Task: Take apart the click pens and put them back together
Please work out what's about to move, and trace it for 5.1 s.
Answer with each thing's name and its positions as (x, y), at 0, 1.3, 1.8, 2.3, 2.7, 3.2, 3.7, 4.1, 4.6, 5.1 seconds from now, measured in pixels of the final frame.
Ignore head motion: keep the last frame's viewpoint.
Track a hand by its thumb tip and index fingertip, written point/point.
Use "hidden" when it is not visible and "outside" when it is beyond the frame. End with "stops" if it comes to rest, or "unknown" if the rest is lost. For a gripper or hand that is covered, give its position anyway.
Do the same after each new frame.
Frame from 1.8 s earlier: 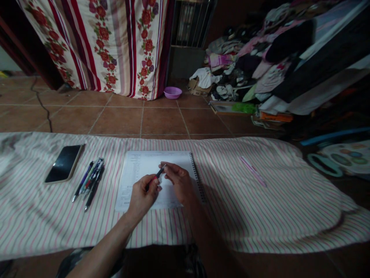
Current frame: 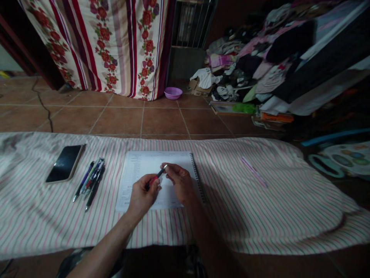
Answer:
pink-red click pen with black grip: (156, 178) (156, 179) (159, 177) (159, 177) (165, 172) (164, 174) (165, 172) (167, 175) (164, 176) (167, 168)
left hand: (160, 180)/(160, 179) (160, 179)/(161, 180) (162, 181)/(164, 182) (162, 181)/(163, 183) (154, 174)/(161, 174) (158, 190)/(163, 177) (165, 193)/(165, 186) (172, 201)/(170, 186) (171, 213)/(172, 187) (154, 205)/(162, 200)
right hand: (166, 167)/(163, 164) (163, 170)/(160, 165) (165, 169)/(163, 166) (164, 168)/(163, 166) (175, 162)/(174, 162) (172, 162)/(175, 161) (168, 164)/(168, 165) (169, 165)/(171, 163) (162, 174)/(161, 164) (161, 170)/(160, 179)

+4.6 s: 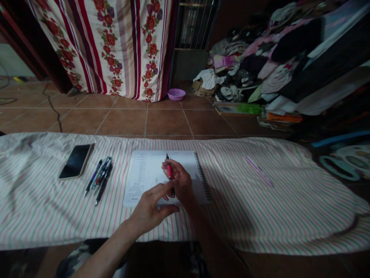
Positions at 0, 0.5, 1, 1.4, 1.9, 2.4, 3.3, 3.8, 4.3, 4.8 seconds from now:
pink-red click pen with black grip: (170, 173) (172, 166) (176, 171) (180, 176) (181, 176) (181, 175) (234, 166) (228, 170) stops
left hand: (177, 208)/(178, 183) (160, 201)/(167, 197) (160, 203)/(166, 203) (161, 202)/(164, 204) (161, 202)/(163, 204) (161, 202)/(164, 204) (167, 198)/(167, 200) stops
right hand: (168, 171)/(166, 162) (166, 168)/(165, 177) (169, 173)/(167, 177) (173, 178)/(171, 181) (175, 178)/(172, 180) (174, 178)/(172, 180) (232, 170)/(237, 168) (230, 174)/(231, 175) (231, 177)/(231, 174) (228, 174)/(228, 172)

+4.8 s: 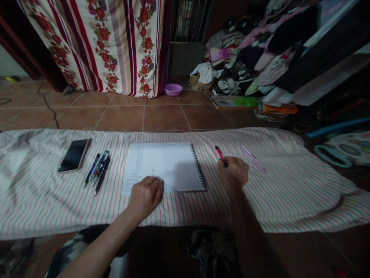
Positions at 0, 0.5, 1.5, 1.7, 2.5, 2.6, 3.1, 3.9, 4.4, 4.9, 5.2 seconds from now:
black click pen: (102, 175) (103, 170) (105, 159) (112, 156) (141, 160) (141, 160) (147, 168) stops
left hand: (161, 186)/(163, 187) (111, 167)/(111, 164) (108, 162)/(103, 154) (113, 151)/(110, 151) (141, 163)/(138, 159) (143, 163)/(141, 159) (149, 172)/(150, 168) stops
right hand: (223, 162)/(223, 160) (184, 155)/(184, 152) (164, 157)/(162, 156) (163, 157)/(161, 155) (157, 157)/(157, 155) (158, 157)/(158, 156) (160, 158)/(159, 156) (158, 159)/(158, 158) (158, 157)/(160, 161) (159, 157)/(159, 157) (158, 158)/(160, 161)

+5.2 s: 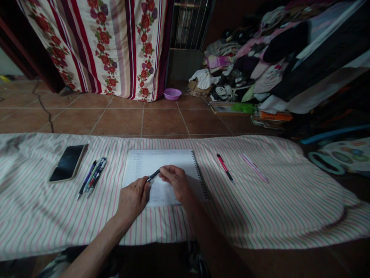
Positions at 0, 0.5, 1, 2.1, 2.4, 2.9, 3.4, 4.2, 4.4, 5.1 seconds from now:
black click pen: (149, 179) (150, 180) (150, 180) (150, 179) (150, 180) (150, 180) (151, 180) (150, 178) (150, 177) (157, 179)
left hand: (149, 184)/(149, 180) (149, 186)/(149, 181) (150, 185)/(149, 181) (150, 185)/(149, 181) (150, 186)/(149, 181) (150, 186)/(150, 179) (150, 186)/(149, 181) (149, 184)/(149, 179) (149, 182)/(149, 177) (157, 182)/(159, 180)
right hand: (159, 168)/(160, 171) (160, 169)/(161, 173) (161, 167)/(162, 172) (162, 168)/(161, 169) (161, 168)/(163, 175) (162, 169)/(163, 174) (164, 169)/(163, 173) (162, 169)/(159, 170) (160, 170)/(158, 170) (159, 171)/(163, 178)

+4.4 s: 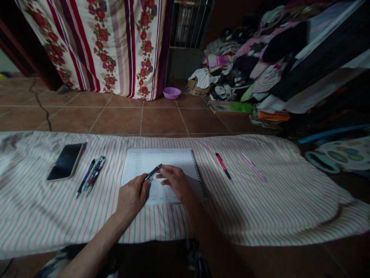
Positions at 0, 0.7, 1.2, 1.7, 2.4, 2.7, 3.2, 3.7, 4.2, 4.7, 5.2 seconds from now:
black click pen: (149, 176) (156, 177) (157, 176) (156, 176) (155, 176) (155, 177) (155, 177) (154, 177) stops
left hand: (148, 181)/(148, 176) (156, 181)/(158, 179) (157, 180)/(159, 183) (155, 180)/(157, 181) (154, 181)/(156, 183) (154, 181)/(156, 183) (154, 181)/(155, 183) stops
right hand: (160, 169)/(157, 169) (159, 170)/(162, 177) (158, 171)/(156, 169) (158, 171)/(161, 174) (160, 171)/(160, 171) (159, 171)/(162, 173) (159, 172)/(162, 169) (159, 172)/(162, 166) (165, 165)/(163, 167) stops

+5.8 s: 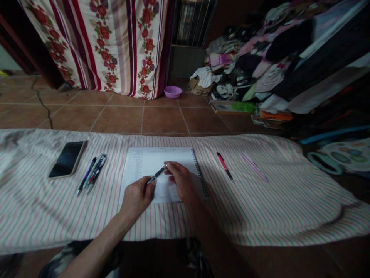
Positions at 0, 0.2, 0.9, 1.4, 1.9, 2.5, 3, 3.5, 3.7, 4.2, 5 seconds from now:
black click pen: (153, 178) (153, 177) (153, 176) (153, 177) (153, 177) (153, 177) (152, 178) (153, 177) (152, 178) (150, 180) (143, 176)
left hand: (153, 182)/(153, 180) (153, 182)/(153, 180) (153, 181)/(153, 178) (153, 181)/(153, 178) (153, 181)/(153, 178) (152, 182)/(152, 179) (152, 182)/(152, 179) (152, 183)/(152, 180) (151, 183)/(151, 180) (150, 184)/(150, 182) (143, 180)/(143, 177)
right hand: (168, 163)/(165, 163) (168, 163)/(165, 163) (167, 165)/(164, 164) (162, 167)/(160, 165) (158, 169)/(160, 173) (162, 167)/(162, 171) (161, 169)/(162, 168) (162, 169)/(163, 167) (162, 169)/(164, 166) (167, 168)/(168, 168) (170, 167)/(170, 167)

